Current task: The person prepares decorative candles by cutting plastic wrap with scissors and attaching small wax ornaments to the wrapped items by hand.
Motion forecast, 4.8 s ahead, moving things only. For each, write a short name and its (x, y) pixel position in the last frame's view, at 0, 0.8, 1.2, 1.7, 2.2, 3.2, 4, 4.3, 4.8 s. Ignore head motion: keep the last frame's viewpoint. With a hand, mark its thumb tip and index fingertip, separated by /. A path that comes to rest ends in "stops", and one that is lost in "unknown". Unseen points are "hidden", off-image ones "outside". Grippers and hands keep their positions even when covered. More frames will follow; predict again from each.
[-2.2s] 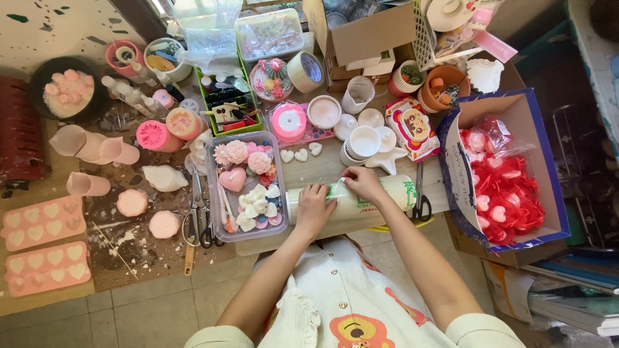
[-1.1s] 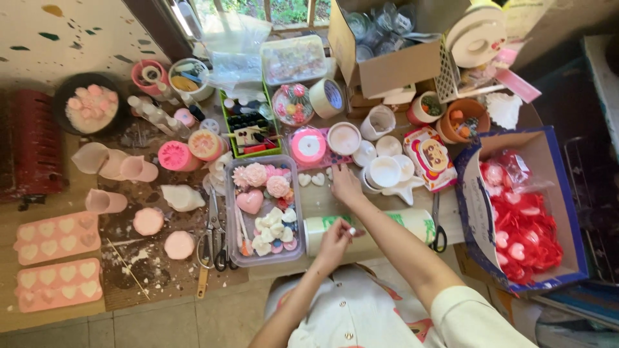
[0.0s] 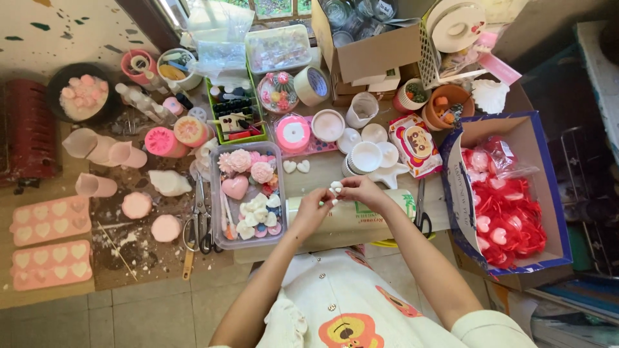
roll of plastic wrap with green print: (354, 211) (361, 221) (355, 216) (352, 215) (350, 218) (362, 224) stops
black-handled scissors: (422, 211) (422, 211) (422, 211) (422, 211) (422, 211) (408, 274) (387, 244) (386, 237) (368, 245)
small white wax heart: (336, 187) (332, 198) (333, 199) stops
left hand: (334, 202)/(331, 200) (325, 187)/(324, 188) (327, 187)/(325, 184) (326, 192)/(326, 184) (332, 206)/(332, 196) (335, 202)/(339, 198) stops
right hand: (339, 189)/(336, 187) (343, 196)/(331, 199) (334, 210)/(333, 188) (334, 210)/(329, 194) (334, 211)/(333, 202) (403, 285)/(399, 283) (385, 255)/(388, 256) (396, 256)/(407, 236) (375, 261)/(387, 246)

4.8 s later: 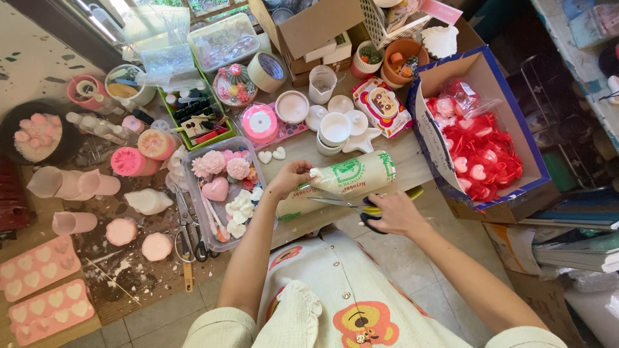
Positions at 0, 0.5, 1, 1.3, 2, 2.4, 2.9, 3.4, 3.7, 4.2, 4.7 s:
black-handled scissors: (354, 207) (392, 193) (400, 167) hidden hidden hidden hidden (456, 119) stops
small white wax heart: (316, 175) (302, 142) (340, 145) (363, 135) (412, 139) (428, 160) (435, 163) (436, 173) (432, 174) (419, 149) (424, 169)
left hand: (313, 176)/(317, 170) (295, 141)/(296, 137) (327, 146)/(334, 136) (351, 133)/(355, 126) (403, 135)/(407, 130) (425, 147)/(439, 144) (432, 150)/(441, 151) (429, 156)/(443, 161) (431, 154)/(440, 159) (412, 147)/(412, 135) (425, 167)/(424, 154)
right hand: (364, 220)/(372, 203) (382, 200)/(389, 197) (403, 180)/(409, 177) (409, 145)/(394, 132) (419, 143)/(419, 139) (422, 156)/(443, 136) (429, 166)/(435, 139) (439, 180)/(442, 151) (432, 171)/(437, 152) (443, 156)/(439, 158) (437, 161)/(430, 162)

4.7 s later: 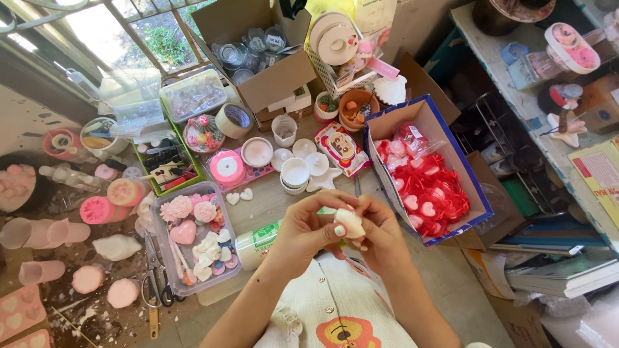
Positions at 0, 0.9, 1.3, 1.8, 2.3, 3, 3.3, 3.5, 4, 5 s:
small white wax heart: (349, 223) (352, 219) (349, 213) (344, 213) (347, 215) (352, 205) (352, 203) (355, 187) (355, 198) (336, 194)
left hand: (343, 225)/(346, 211) (349, 228)/(345, 208) (341, 220)/(343, 202) (337, 220)/(339, 201) (340, 222)/(339, 204) (351, 215)/(351, 197) (360, 217)/(354, 164) (359, 199)/(339, 153) (354, 207)/(345, 167) (339, 204)/(338, 187)
right hand: (364, 215)/(360, 215) (367, 219)/(367, 204) (368, 208)/(365, 195) (376, 197)/(374, 188) (357, 204)/(356, 207) (372, 195)/(367, 191) (363, 207)/(357, 201) (370, 197)/(367, 187) (369, 187)/(370, 182) (358, 180)/(356, 184)

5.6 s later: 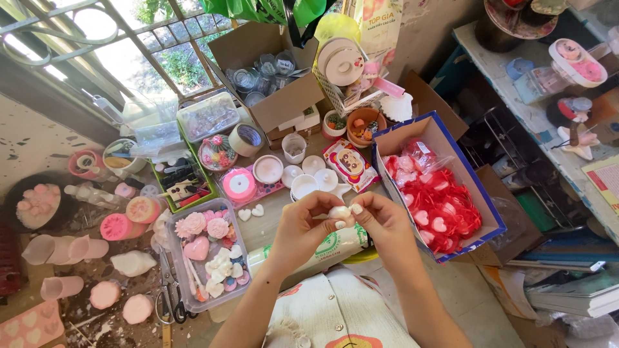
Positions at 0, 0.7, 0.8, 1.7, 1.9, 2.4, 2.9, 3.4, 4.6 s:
small white wax heart: (340, 214) (339, 215) (327, 205) (210, 272) (204, 273) stops
left hand: (342, 222)/(340, 206) (338, 220)/(337, 205) (324, 211)/(321, 198) (210, 274)/(202, 273) (211, 271)/(195, 268) (320, 253)/(315, 237) (307, 239)/(309, 234) (308, 229)/(309, 230) (313, 259)/(318, 252)
right hand: (356, 210)/(354, 209) (348, 208)/(334, 219) (343, 212)/(334, 218) (367, 220)/(364, 221) (364, 218)/(361, 219) (361, 216)/(357, 218) (362, 216)/(357, 221) (359, 213)/(361, 213) (253, 226)/(257, 218)

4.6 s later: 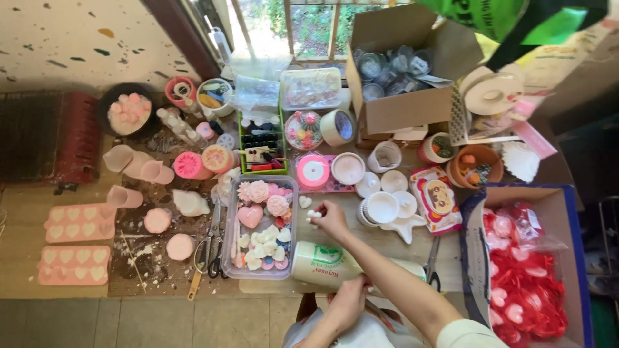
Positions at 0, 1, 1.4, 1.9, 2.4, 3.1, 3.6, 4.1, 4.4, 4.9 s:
roll of plastic wrap with green print: (356, 270) (361, 266) (362, 257) (358, 256) stops
black-handled scissors: (431, 268) (431, 268) (431, 268) (431, 268) (431, 268) (430, 285) (423, 329) (435, 305) (439, 307) (411, 313)
small white wax heart: (313, 216) (375, 252) (381, 263) (376, 259) stops
left hand: (363, 288)/(371, 282) (375, 248)/(372, 249) (369, 235)/(367, 235) (364, 240)/(362, 237) (372, 261)/(372, 248) (370, 253)/(373, 248) (372, 251)/(374, 247) (374, 254)/(377, 250) stops
right hand: (310, 219)/(316, 213) (381, 258)/(370, 251) (381, 273)/(372, 246) (375, 264)/(375, 253) (377, 264)/(385, 258) (413, 301)/(421, 300) (429, 338)/outside (414, 326)/(435, 313) (422, 316)/(441, 301) (400, 325)/(416, 312)

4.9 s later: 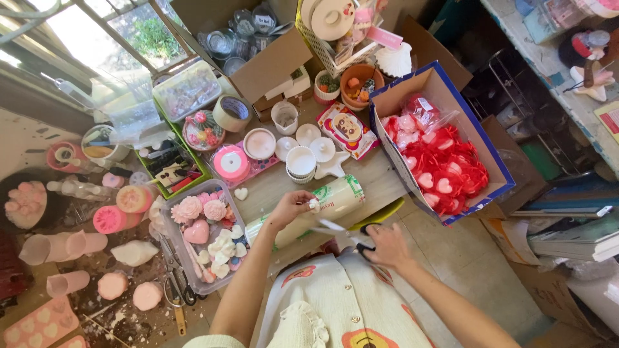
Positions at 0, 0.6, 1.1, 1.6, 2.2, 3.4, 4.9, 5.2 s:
black-handled scissors: (349, 234) (381, 213) (377, 166) stops
small white wax heart: (313, 205) (303, 171) (335, 176) (340, 193) (347, 213) (340, 203) (346, 179) (348, 197)
left hand: (314, 206)/(317, 201) (298, 170)/(300, 164) (323, 175)/(327, 166) (327, 186)/(336, 177) (336, 205)/(351, 199) (339, 209)/(334, 193) (349, 192)/(314, 131) (341, 201)/(304, 150)
right hand: (360, 250)/(369, 233) (371, 225)/(379, 223) (382, 179)/(366, 184) (361, 192)/(356, 194) (341, 211)/(360, 198) (357, 187)/(351, 186) (362, 188)/(360, 177) (362, 215)/(375, 187)

